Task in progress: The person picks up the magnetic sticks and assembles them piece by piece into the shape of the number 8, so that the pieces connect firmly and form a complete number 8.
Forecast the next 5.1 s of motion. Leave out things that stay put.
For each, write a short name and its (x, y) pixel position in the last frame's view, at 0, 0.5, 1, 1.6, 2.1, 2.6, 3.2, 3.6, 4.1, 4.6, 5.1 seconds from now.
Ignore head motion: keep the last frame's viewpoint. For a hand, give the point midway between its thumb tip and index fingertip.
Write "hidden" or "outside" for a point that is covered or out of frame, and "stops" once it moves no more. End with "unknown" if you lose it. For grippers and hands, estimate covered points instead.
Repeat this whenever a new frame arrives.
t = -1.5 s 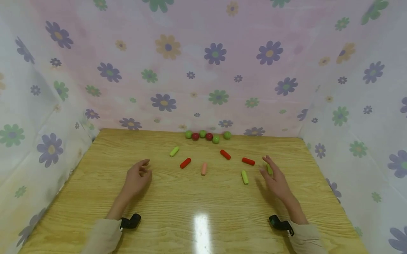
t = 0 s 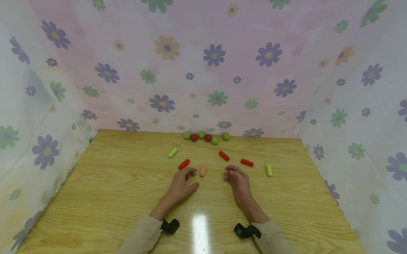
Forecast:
peach-pink magnetic stick: (203, 170) (203, 170) (203, 170) (205, 169) (208, 165) (210, 159) (209, 161) (209, 160) (209, 160) (208, 159) (207, 157)
green magnetic ball: (226, 136) (226, 136) (226, 136) (226, 136) (226, 136) (226, 137) (229, 142) (229, 142) (229, 139) (224, 142) (220, 147)
left hand: (201, 178) (207, 174) (207, 172) (209, 169) (212, 164) (214, 159) (213, 161) (213, 160) (212, 160) (211, 159) (209, 157)
right hand: (233, 170) (235, 164) (239, 152) (240, 137) (232, 133) (230, 137) (231, 140) (233, 140) (233, 137) (229, 142) (225, 147)

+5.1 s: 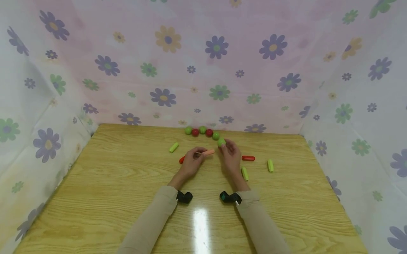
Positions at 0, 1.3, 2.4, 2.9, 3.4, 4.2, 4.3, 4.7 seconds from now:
green magnetic ball: (221, 143) (219, 147) (216, 149) (215, 151) stops
left hand: (211, 152) (209, 150) (208, 149) (206, 150) (206, 152) (205, 152) (205, 151) (201, 147)
right hand: (226, 142) (224, 146) (221, 148) (218, 150) stops

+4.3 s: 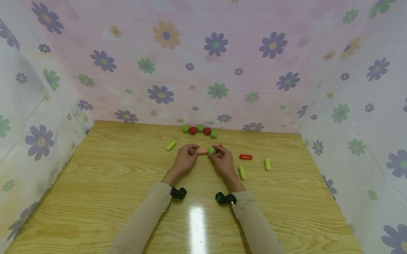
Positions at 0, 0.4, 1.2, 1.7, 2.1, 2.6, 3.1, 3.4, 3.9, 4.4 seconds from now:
green magnetic ball: (186, 128) (186, 128) (186, 128) (186, 128) (187, 128) (186, 129) (184, 130) (184, 131) (185, 135) (187, 139)
left hand: (203, 150) (198, 145) (192, 135) (190, 130) (191, 127) (189, 127) (188, 129) (187, 130) (189, 134) (191, 138)

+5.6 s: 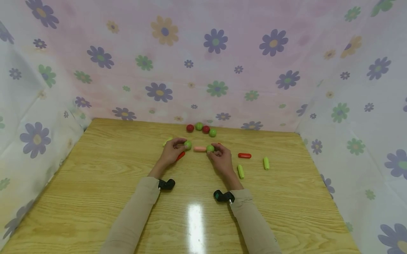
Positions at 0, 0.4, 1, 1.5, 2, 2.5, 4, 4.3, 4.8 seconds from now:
left hand: (190, 144) (191, 144) (192, 145) (192, 145) (192, 146) (192, 146) (183, 156) stops

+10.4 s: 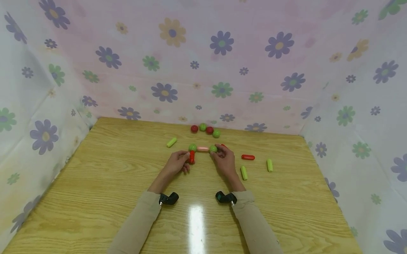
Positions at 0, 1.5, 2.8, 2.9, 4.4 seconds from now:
left hand: (193, 154) (185, 153) (193, 120) (194, 119) (196, 131)
right hand: (217, 149) (219, 148) (197, 160) stops

